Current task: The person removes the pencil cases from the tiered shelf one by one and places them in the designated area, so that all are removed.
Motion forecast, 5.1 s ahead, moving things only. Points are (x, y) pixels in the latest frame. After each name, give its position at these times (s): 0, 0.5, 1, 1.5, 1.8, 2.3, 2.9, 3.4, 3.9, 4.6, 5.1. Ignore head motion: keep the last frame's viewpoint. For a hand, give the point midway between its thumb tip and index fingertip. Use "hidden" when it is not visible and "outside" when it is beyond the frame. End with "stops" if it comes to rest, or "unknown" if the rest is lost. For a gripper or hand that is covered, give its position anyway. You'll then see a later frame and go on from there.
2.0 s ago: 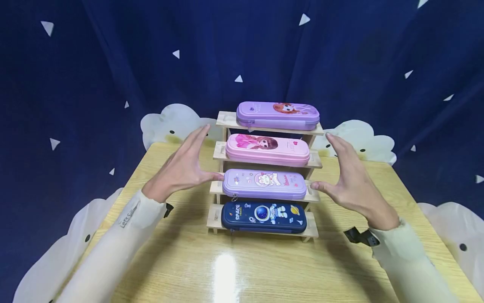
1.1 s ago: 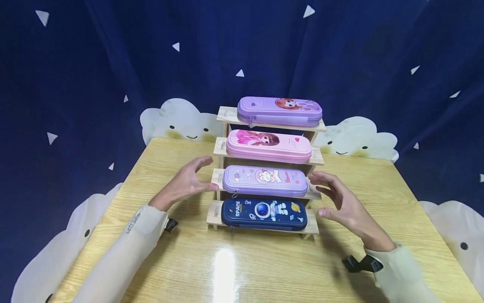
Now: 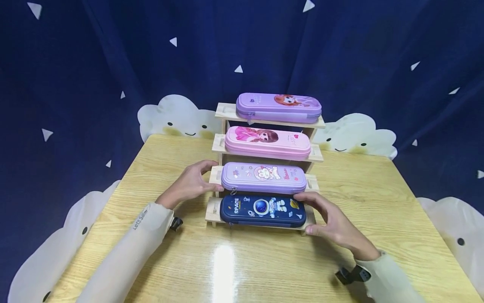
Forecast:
dark blue astronaut pencil case: (263, 210) (261, 213) (261, 213) (262, 213) (262, 213) (261, 214) (261, 218) (277, 177) (313, 126) (366, 109) (377, 129)
right hand: (302, 212) (297, 213) (291, 213) (283, 214) (283, 214) (282, 215) (284, 218) (305, 185) (337, 144) (378, 131) (386, 147)

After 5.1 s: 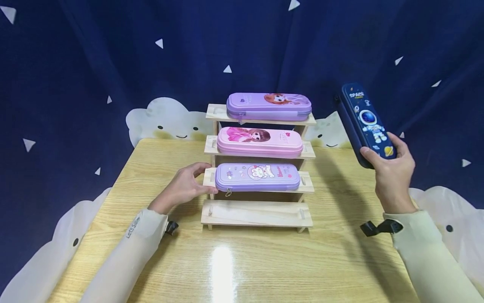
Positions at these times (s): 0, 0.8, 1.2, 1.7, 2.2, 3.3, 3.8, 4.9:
dark blue astronaut pencil case: (366, 124) (334, 167) (325, 176) (318, 183) (318, 183) (317, 201) stops
right hand: (375, 141) (346, 178) (335, 187) (325, 193) (324, 193) (369, 144) (381, 100) (291, 168)

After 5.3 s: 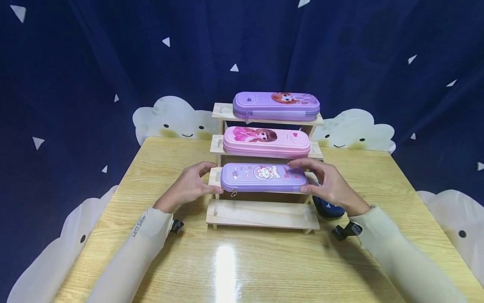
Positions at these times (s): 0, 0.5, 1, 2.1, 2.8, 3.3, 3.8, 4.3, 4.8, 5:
lavender bunny pencil case: (264, 177) (263, 181) (263, 181) (263, 181) (266, 180) (271, 162) (291, 122) (340, 87) (372, 88) (378, 97)
right hand: (296, 177) (297, 179) (292, 179) (285, 182) (289, 180) (298, 165) (322, 133) (367, 105) (392, 107) (395, 117)

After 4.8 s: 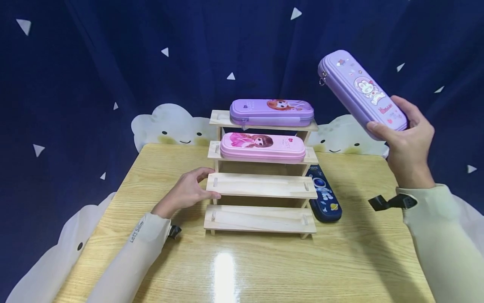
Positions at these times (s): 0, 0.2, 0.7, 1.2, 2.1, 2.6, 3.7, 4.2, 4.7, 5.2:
lavender bunny pencil case: (362, 94) (368, 103) (371, 134) (364, 157) (345, 180) (342, 184) (339, 186) (339, 190) stops
right hand: (382, 112) (385, 121) (386, 148) (377, 170) (359, 189) (357, 192) (354, 195) (368, 174) (379, 137) (360, 115)

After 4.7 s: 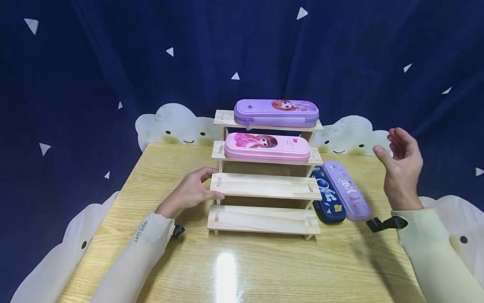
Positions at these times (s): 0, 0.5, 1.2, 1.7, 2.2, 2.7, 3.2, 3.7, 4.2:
right hand: (386, 138) (367, 116) (307, 135) (297, 141) (293, 145) (289, 148) stops

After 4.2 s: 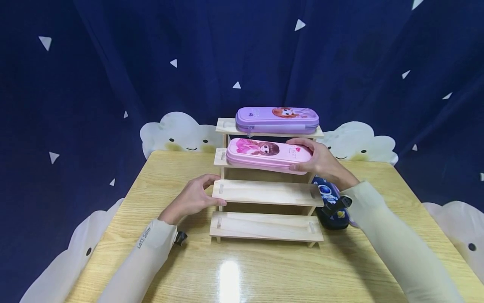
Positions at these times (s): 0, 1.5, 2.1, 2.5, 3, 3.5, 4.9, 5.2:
pink princess pencil case: (270, 155) (303, 106) (347, 85) (374, 84) (393, 94) (396, 114) (374, 173) (374, 180)
right hand: (289, 155) (328, 115) (372, 96) (396, 98) (412, 110) (412, 130) (387, 182) (386, 188)

